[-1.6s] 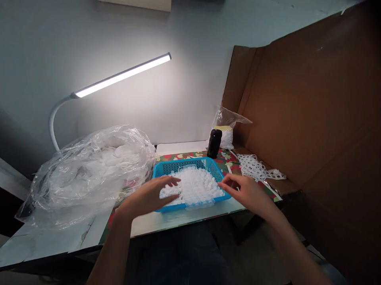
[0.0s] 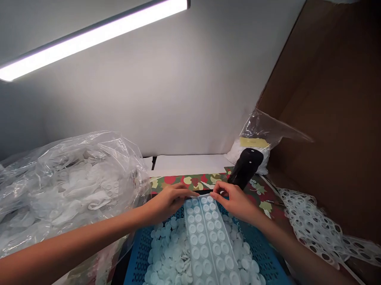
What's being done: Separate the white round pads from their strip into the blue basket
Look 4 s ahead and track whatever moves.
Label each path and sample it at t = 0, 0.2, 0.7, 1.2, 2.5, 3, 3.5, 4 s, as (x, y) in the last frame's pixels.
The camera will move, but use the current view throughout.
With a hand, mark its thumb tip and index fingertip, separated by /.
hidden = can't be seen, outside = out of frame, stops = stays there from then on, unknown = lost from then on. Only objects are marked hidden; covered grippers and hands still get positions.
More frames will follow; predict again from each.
translucent strip of white round pads: (210, 241) (208, 243) (209, 245) (204, 251) (206, 241) stops
slim white craft knife: (279, 236) (279, 236) (279, 236) (280, 230) (217, 190) (215, 193) (210, 195) (217, 184)
left hand: (185, 197)/(199, 198) (185, 200)/(202, 202) (187, 203)/(202, 202) (199, 203)/(196, 202) (201, 194)/(198, 198) (199, 194)/(197, 198) stops
right hand: (211, 191)/(215, 197) (212, 190)/(215, 196) (275, 237)/(287, 244) (276, 233)/(289, 246) (204, 198)/(197, 198) (202, 201)/(195, 203) (200, 202)/(195, 208) (206, 191)/(199, 195)

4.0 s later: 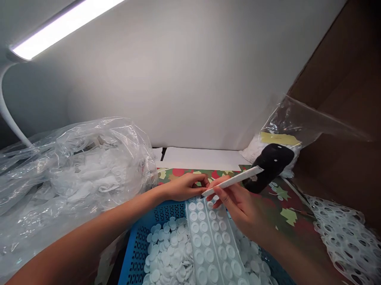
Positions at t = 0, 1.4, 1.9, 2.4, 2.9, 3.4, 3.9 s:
slim white craft knife: (232, 181) (229, 194) (242, 177) (241, 180) (242, 184) (254, 178) (249, 178)
right hand: (217, 188)/(209, 191) (215, 197)/(208, 206) (228, 185)/(218, 189) (225, 188)/(219, 192) (224, 193)/(217, 195) (234, 182)/(228, 188) (228, 184)/(227, 194)

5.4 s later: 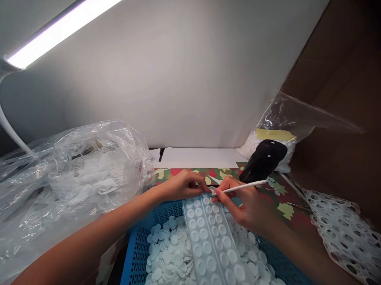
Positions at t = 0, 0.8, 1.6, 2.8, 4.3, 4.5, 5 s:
translucent strip of white round pads: (211, 239) (212, 241) (211, 242) (213, 252) hidden hidden hidden
slim white craft knife: (239, 188) (229, 198) (235, 194) (261, 169) hidden hidden outside
blue plastic basket: (205, 251) (205, 251) (205, 251) (205, 251) (205, 251) (205, 251) (201, 232)
right hand: (219, 191)/(220, 203) (212, 206)/(204, 207) (217, 200)/(208, 204) (250, 170)/(242, 182) unknown

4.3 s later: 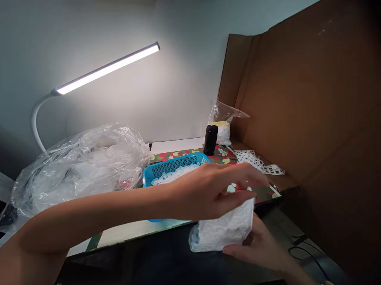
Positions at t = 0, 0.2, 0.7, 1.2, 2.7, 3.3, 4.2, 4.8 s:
translucent strip of white round pads: (223, 224) (223, 218) (214, 151) (179, 148) (188, 179) (183, 174) (182, 171) (181, 171)
blue plastic basket: (180, 180) (180, 180) (180, 173) (178, 159) (181, 176) (184, 181) stops
left hand: (254, 195)/(267, 186) (226, 173)/(232, 166) (183, 186)/(180, 189) (175, 157)/(174, 160) (172, 201)/(178, 198) (173, 153)/(171, 158) (173, 151)/(168, 156) (176, 149)/(174, 151)
right hand: (223, 245)/(227, 239) (229, 214)/(231, 221) (218, 139)/(218, 145) (183, 143)/(185, 148) (190, 179)/(196, 186) (176, 157)/(178, 159) (178, 150)/(181, 152) (177, 149)/(180, 152)

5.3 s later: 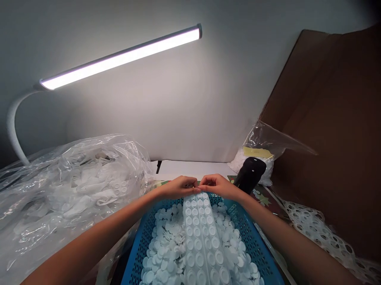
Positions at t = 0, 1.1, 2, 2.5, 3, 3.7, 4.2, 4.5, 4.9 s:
translucent strip of white round pads: (202, 239) (203, 240) (202, 238) (205, 243) (204, 240) (201, 229) stops
slim white craft knife: hidden hidden (213, 191) (212, 190) (219, 184) (224, 170) (222, 182) (217, 184) (228, 175)
left hand: (201, 192)/(194, 195) (197, 190)/(196, 194) (198, 191)/(193, 196) (204, 193)/(199, 199) (205, 185)/(200, 191) stops

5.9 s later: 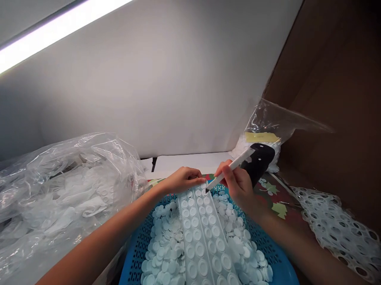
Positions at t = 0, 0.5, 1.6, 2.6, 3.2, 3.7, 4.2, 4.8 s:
slim white craft knife: (230, 169) (219, 179) (210, 186) (213, 186) (211, 189) (206, 198) (210, 192) (212, 193)
right hand: (221, 169)/(215, 181) (211, 180)/(210, 191) (204, 189)/(205, 196) (203, 191)/(203, 199) (203, 193)/(200, 199) (195, 207)/(194, 210) (204, 193)/(200, 203) (205, 197)/(201, 208)

